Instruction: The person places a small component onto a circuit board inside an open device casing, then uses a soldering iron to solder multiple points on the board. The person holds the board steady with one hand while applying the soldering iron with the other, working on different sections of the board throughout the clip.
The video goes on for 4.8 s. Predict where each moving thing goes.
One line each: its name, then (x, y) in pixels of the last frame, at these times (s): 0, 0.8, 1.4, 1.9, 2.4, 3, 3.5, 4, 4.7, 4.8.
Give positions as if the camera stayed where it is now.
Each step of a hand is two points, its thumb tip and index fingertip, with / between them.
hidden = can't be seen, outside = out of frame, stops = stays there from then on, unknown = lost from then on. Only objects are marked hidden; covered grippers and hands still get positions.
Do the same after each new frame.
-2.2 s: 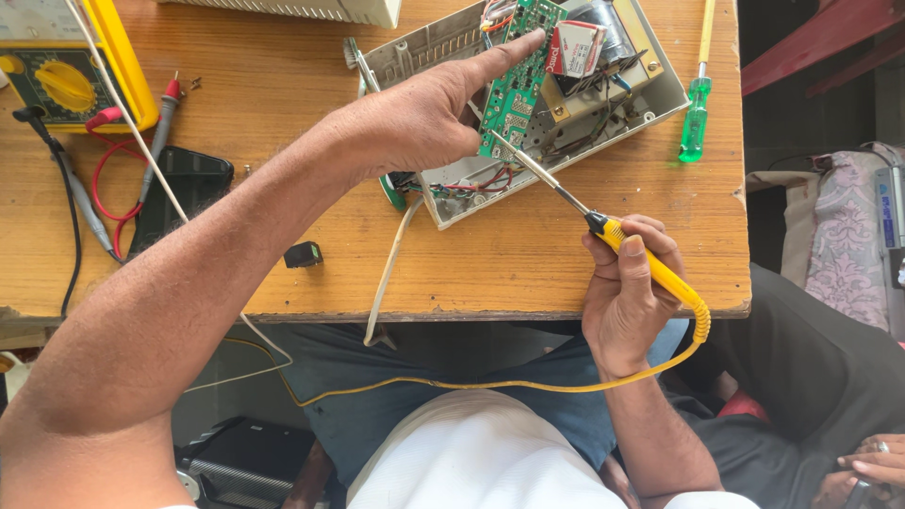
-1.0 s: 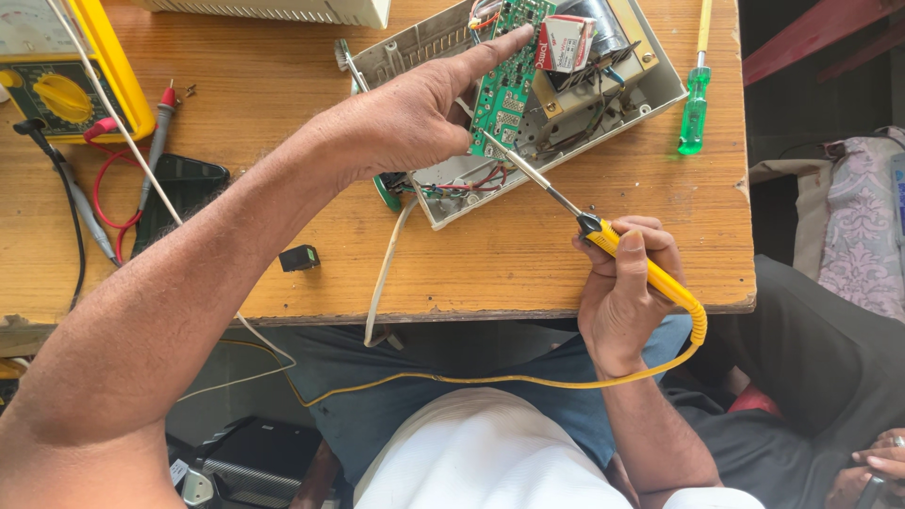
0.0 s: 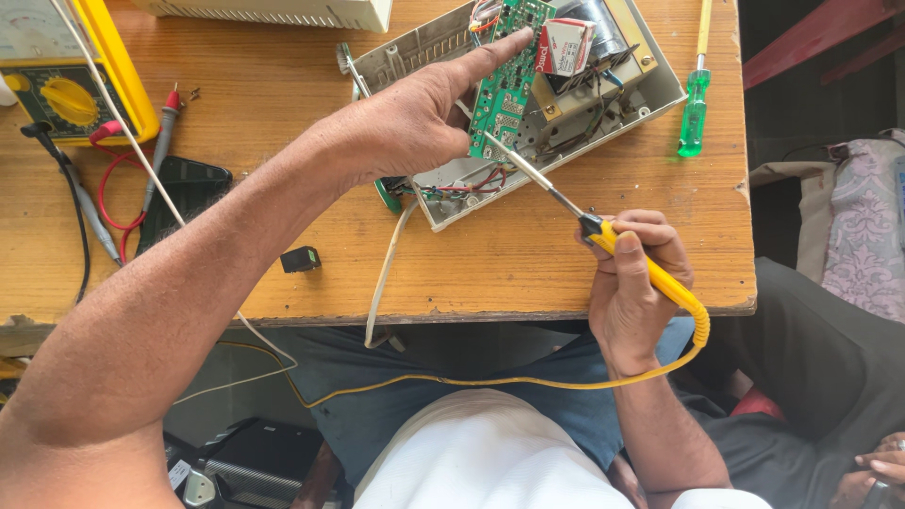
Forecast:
yellow soldering iron: (600, 232) (594, 233) (584, 262) (572, 258) (569, 255) (571, 252) (576, 251) (561, 268) (544, 270) (542, 269)
left hand: (476, 148)/(536, 27) (482, 150)/(534, 30) (468, 144)/(536, 25) (465, 146)/(530, 30) stops
right hand: (629, 237)/(622, 233) (625, 236)/(619, 232) (561, 277)/(574, 286) (551, 275)/(558, 281) (548, 274)/(553, 279) (549, 271)/(555, 276) (553, 270)/(560, 275) (542, 288)/(554, 296) (526, 289)/(531, 294) (527, 287)/(529, 295)

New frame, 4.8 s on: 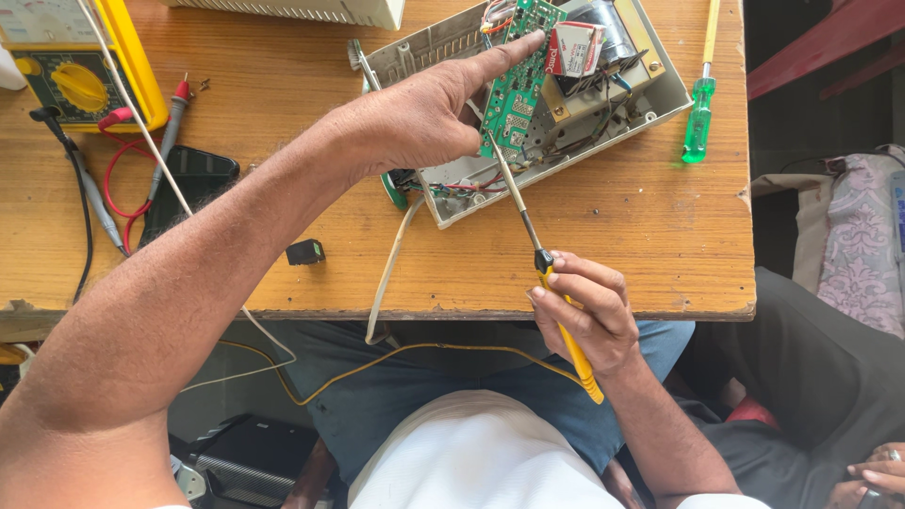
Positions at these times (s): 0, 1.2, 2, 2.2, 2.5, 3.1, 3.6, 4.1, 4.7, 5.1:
yellow soldering iron: (547, 270) (569, 268) (597, 234) stops
right hand: (531, 288)/(533, 295) (556, 284)/(564, 290) (633, 237)/(626, 235) (636, 232)/(626, 229) (639, 230)/(627, 225) (640, 233)/(624, 235) (635, 232)/(622, 235) stops

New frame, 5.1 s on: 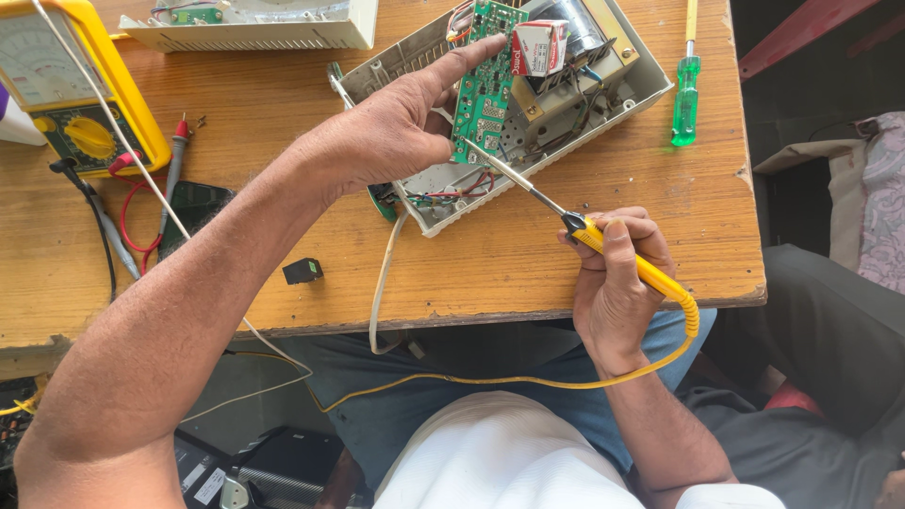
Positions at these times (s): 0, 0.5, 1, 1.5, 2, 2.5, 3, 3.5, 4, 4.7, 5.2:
yellow soldering iron: (583, 229) (583, 229) (582, 231) (608, 230) (659, 228) (662, 230) (666, 229) (663, 221) (692, 31) (657, 27) (667, 18)
left hand: (437, 153)/(505, 36) (436, 153)/(502, 38) (437, 153)/(505, 34) (438, 155)/(501, 38) (440, 156)/(502, 35) (443, 150)/(497, 34) (458, 127)/(505, 25) (453, 122)/(505, 12) (466, 135)/(498, 12) (443, 133)/(505, 15) (514, 54)/outside
right hand: (617, 225)/(605, 229) (617, 226)/(605, 230) (613, 228)/(600, 234) (649, 227)/(630, 230) (738, 243)/(676, 219) (739, 244)/(682, 215) (742, 244)/(685, 215) (729, 235)/(680, 207) (733, 57)/(727, 17) (690, 57)/(675, 13) (682, 58)/(690, 10)

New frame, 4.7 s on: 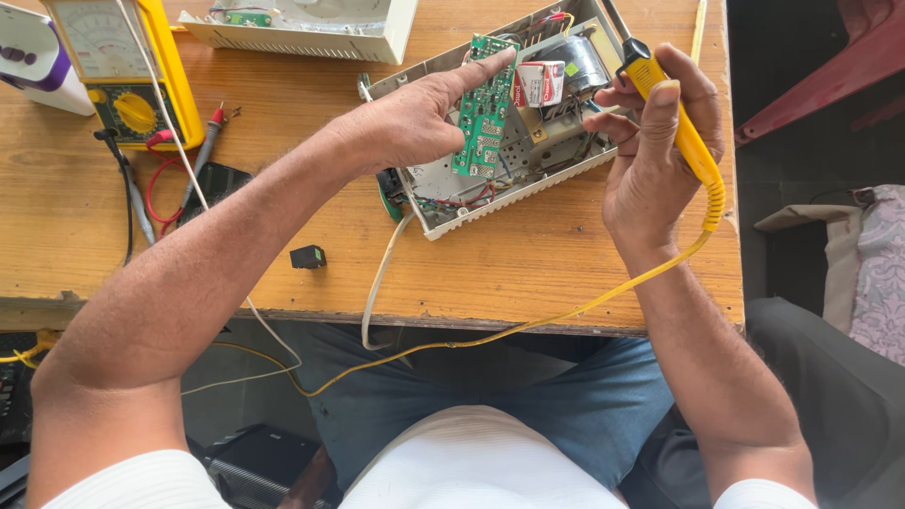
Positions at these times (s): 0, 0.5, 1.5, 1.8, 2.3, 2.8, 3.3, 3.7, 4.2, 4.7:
yellow soldering iron: (642, 68) (651, 61) (604, 82) (565, 103) (544, 120) (626, 147) (647, 171) (640, 168) (632, 175) (623, 183)
small red and white solder wire box: (539, 83) (539, 83) (516, 105) (484, 129) (447, 154) (413, 176) (422, 164) stops
left hand: (449, 143)/(514, 47) (517, 79)/outside (532, 126)/(542, 94) (513, 146)/(517, 129) (478, 163)/(475, 152) (438, 163)/(431, 164) (446, 154)/(437, 154) stops
right hand: (668, 95)/(660, 59) (662, 95)/(672, 57) (551, 131)/(575, 96) (522, 149)/(544, 125) (516, 165)/(523, 148) (667, 162)/(647, 136) (698, 151)/(665, 167) (689, 146)/(657, 167) (677, 162)/(654, 164) (664, 174)/(645, 181)

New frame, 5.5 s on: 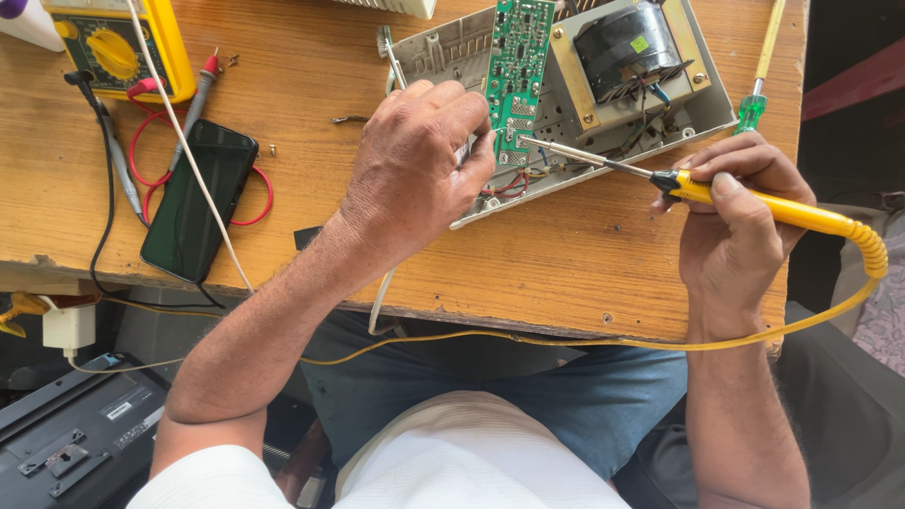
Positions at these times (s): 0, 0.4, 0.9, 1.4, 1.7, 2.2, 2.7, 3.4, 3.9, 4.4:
yellow soldering iron: (679, 184) (675, 170) (679, 162) (681, 166) stops
small red and white solder wire box: (464, 150) (459, 136) (453, 78) (459, 96) (465, 102) stops
left hand: (487, 137)/(471, 142) (488, 124)/(468, 128) (476, 94)/(478, 86) (487, 105)/(465, 98) (486, 109)/(468, 102) (483, 111)/(472, 104) (486, 111)/(472, 107) stops
right hand: (728, 181)/(702, 183) (714, 158)/(691, 161) (713, 155)/(690, 153) (711, 159)/(695, 154) stops

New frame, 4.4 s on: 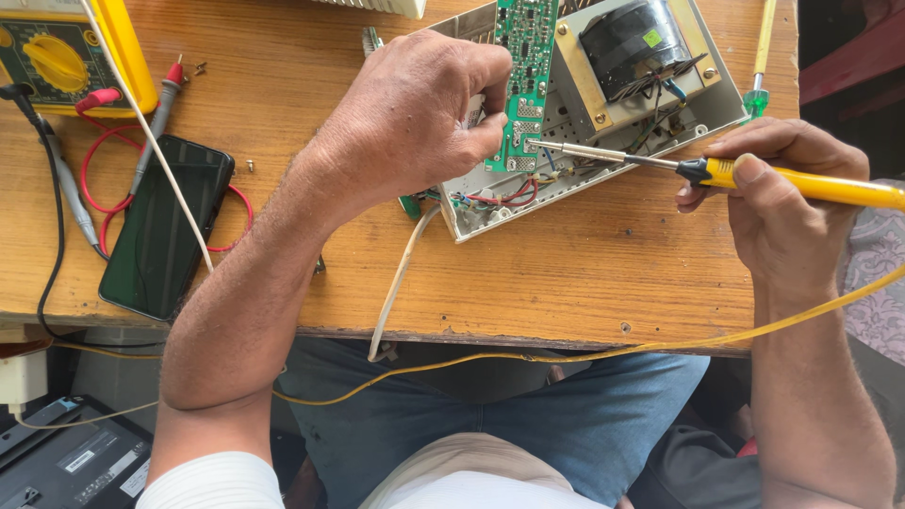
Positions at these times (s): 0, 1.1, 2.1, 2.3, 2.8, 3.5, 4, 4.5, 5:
left hand: (491, 116)/(484, 117) (496, 118)/(485, 115) (495, 119)/(483, 116) (495, 118)/(484, 117) (501, 123)/(488, 120) (501, 122)/(488, 124) (510, 130)/(486, 126) stops
right hand: (751, 160)/(723, 156) (751, 151)/(720, 159) (754, 150)/(723, 166) (755, 151)/(724, 164) (750, 152)/(721, 163) (752, 155)/(722, 163) (749, 158)/(726, 161) (737, 163)/(722, 158) (733, 168)/(720, 155)

